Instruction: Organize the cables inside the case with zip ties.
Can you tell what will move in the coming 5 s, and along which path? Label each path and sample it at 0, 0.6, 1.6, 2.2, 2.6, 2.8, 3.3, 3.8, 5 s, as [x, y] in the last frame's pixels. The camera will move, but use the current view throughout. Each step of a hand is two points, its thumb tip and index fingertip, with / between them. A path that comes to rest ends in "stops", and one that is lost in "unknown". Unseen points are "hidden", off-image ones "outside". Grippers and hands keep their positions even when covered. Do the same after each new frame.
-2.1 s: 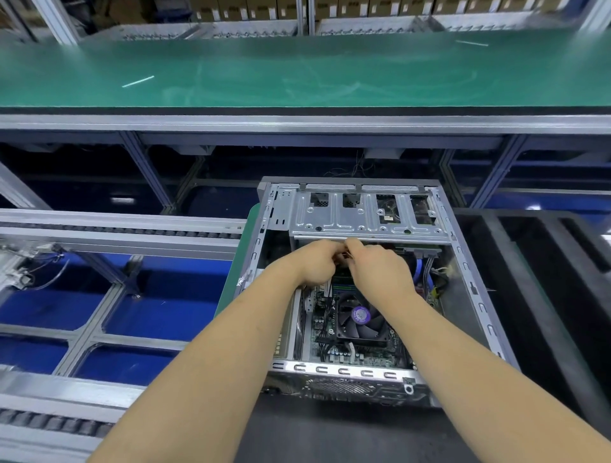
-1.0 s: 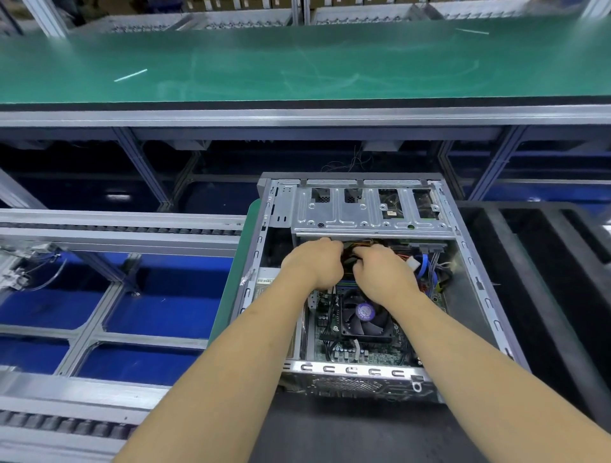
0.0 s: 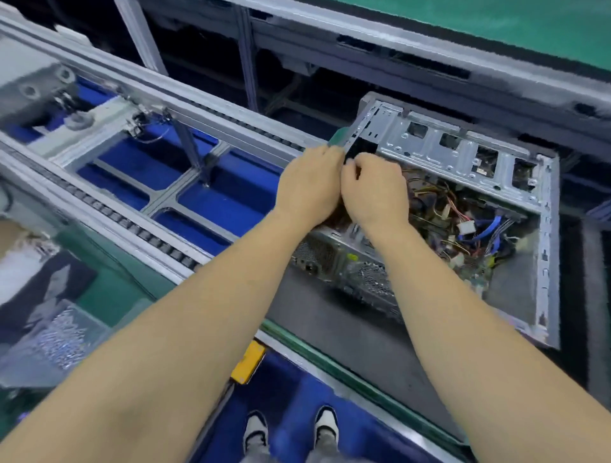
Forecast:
white zip tie: hidden hidden hidden [17, 238] [178, 163] [309, 162] [420, 201] [419, 210] hidden
bundle of multicolored power cables: [441, 196] [441, 196] [441, 196] [441, 196] [441, 196] [441, 196] [441, 196] [428, 197] [434, 196]
left hand: [335, 160]/[333, 169] [65, 257]/[70, 256] outside [2, 235]/[8, 230] [168, 152]/[180, 160] [297, 150]/[301, 163] [416, 199]/[404, 202] [390, 191]/[389, 195] [415, 182]/[404, 197]
right hand: [350, 159]/[351, 182] [93, 258]/[101, 272] [17, 288]/[12, 286] [33, 239]/[35, 255] [187, 161]/[191, 178] [318, 157]/[321, 168] [422, 220]/[416, 224] [424, 223]/[419, 226] [413, 186]/[413, 195]

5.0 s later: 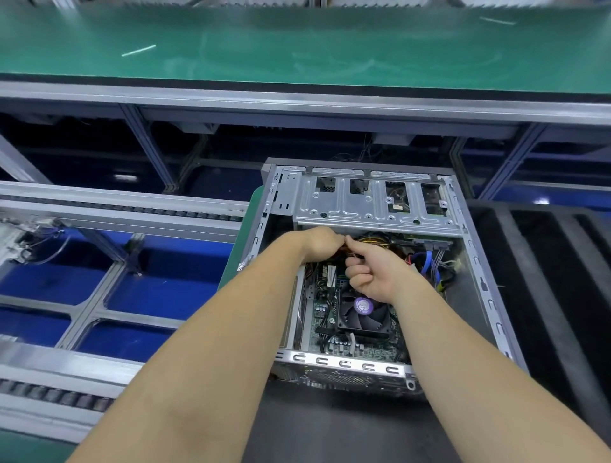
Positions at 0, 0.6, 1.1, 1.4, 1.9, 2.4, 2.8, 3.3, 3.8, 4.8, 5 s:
white zip tie: hidden hidden [360, 252] [361, 252] [364, 252] [361, 246] [363, 239] [362, 231] [356, 235] [306, 231] [310, 231]
left hand: [342, 236]/[338, 255] [351, 245]/[348, 252] [331, 236]/[326, 253] [348, 236]/[348, 241] [360, 242]/[361, 246] [357, 240]/[356, 244] [349, 240]/[350, 243] [362, 235]/[347, 254] [342, 228]/[334, 237] [311, 227]/[318, 221] [316, 230]/[324, 227]
right hand: [342, 242]/[346, 251] [349, 252]/[346, 254] [361, 258]/[359, 269] [372, 260]/[369, 261] [366, 260]/[363, 257] [365, 250]/[362, 248] [372, 259]/[368, 260] [383, 230]/[383, 227] [364, 244]/[364, 239] [370, 260]/[366, 269] [363, 263]/[360, 261]

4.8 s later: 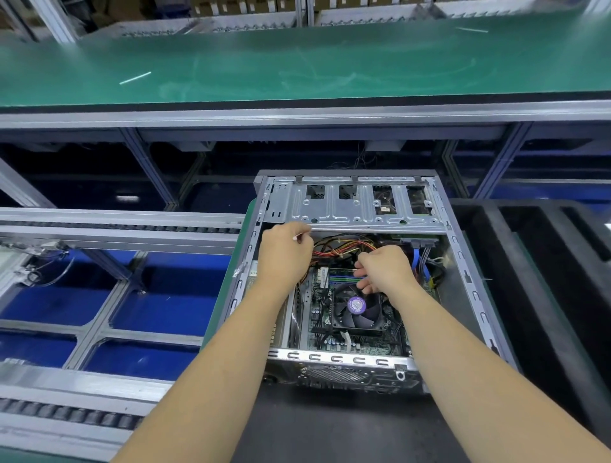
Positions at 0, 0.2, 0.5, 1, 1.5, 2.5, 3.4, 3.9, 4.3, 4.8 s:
white zip tie: [298, 237] [302, 236] [320, 244] [328, 243] hidden hidden hidden [345, 252] stops
bundle of multicolored power cables: [339, 249] [339, 249] [339, 249] [350, 242] [348, 241] [350, 241] [346, 245] [351, 243] stops
left hand: [302, 232]/[308, 227] [307, 236]/[315, 232] [320, 241]/[325, 240] [322, 247]/[325, 254] [331, 243]/[329, 254] [336, 241]/[326, 257] [334, 241]/[343, 241] [342, 246]/[342, 249] [341, 245]/[343, 246] [337, 238]/[341, 242]
right hand: [362, 261]/[358, 270] [355, 264]/[352, 264] [346, 264]/[341, 256] [347, 261]/[342, 254] [350, 267]/[350, 252] [343, 263]/[341, 266] [343, 269]/[340, 260] [344, 258]/[339, 260] [347, 257]/[346, 257] [350, 255]/[341, 252]

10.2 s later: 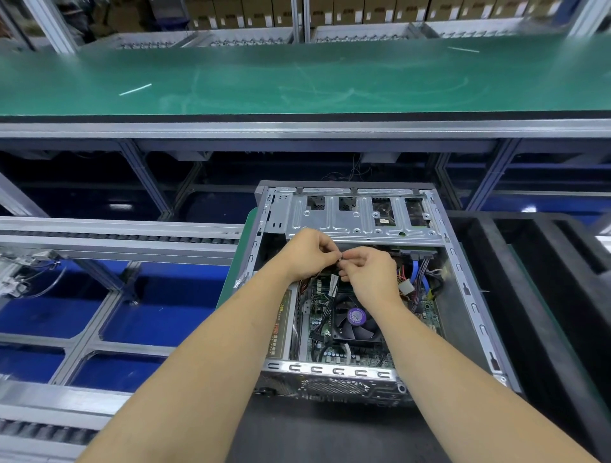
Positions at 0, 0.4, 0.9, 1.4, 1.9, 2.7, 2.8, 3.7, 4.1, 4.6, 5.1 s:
white zip tie: [340, 258] [338, 256] [340, 260] [345, 260] [341, 256] [348, 250] [350, 249] [355, 250] [346, 252] [344, 258] [343, 252]
left hand: [338, 255]/[338, 261] [335, 252]/[335, 259] [332, 243]/[329, 247] [346, 250]/[339, 259] [332, 243]/[332, 253] [333, 259]/[339, 258] [335, 258]/[337, 259] [344, 259]/[351, 256] [342, 259]/[349, 258] [344, 263]/[336, 259] [339, 260]/[344, 260]
right hand: [344, 264]/[340, 259] [339, 261]/[335, 262] [342, 266]/[345, 270] [348, 267]/[350, 270] [346, 263]/[345, 269] [347, 258]/[341, 261] [348, 259]/[342, 262] [351, 256]/[345, 261] [350, 255]/[345, 261] [352, 256]/[346, 263] [352, 258]/[343, 258]

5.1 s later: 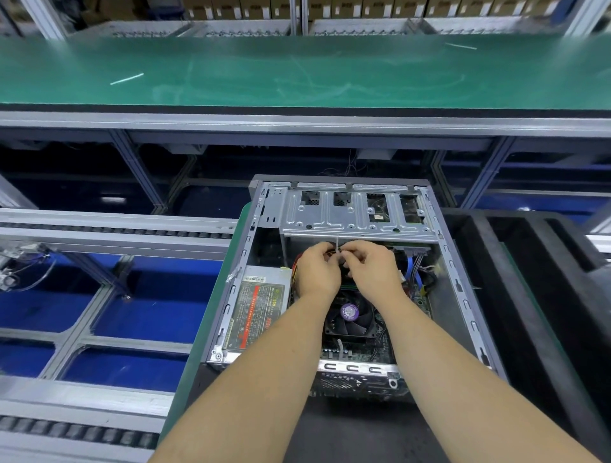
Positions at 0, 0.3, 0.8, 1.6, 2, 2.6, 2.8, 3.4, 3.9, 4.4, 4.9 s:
white zip tie: [337, 247] [337, 247] [334, 246] [342, 253] [341, 254] [346, 267] [344, 256] [369, 266] [347, 270] hidden hidden
left hand: [333, 255]/[338, 256] [333, 251]/[339, 251] [331, 252]/[336, 250] [337, 254]/[344, 256] [335, 251]/[341, 253] [333, 251]/[336, 258] [331, 254]/[337, 252] [328, 268]/[331, 256] [332, 260]/[330, 258] [335, 266]/[338, 263] [322, 253]/[329, 257]
right hand: [346, 254]/[337, 254] [343, 261]/[337, 259] [340, 257]/[334, 262] [347, 270]/[350, 273] [341, 266]/[341, 272] [351, 272]/[340, 266] [351, 258]/[343, 250] [359, 238]/[353, 240] [351, 270]/[356, 281] [342, 270]/[336, 263] [333, 259]/[327, 258]

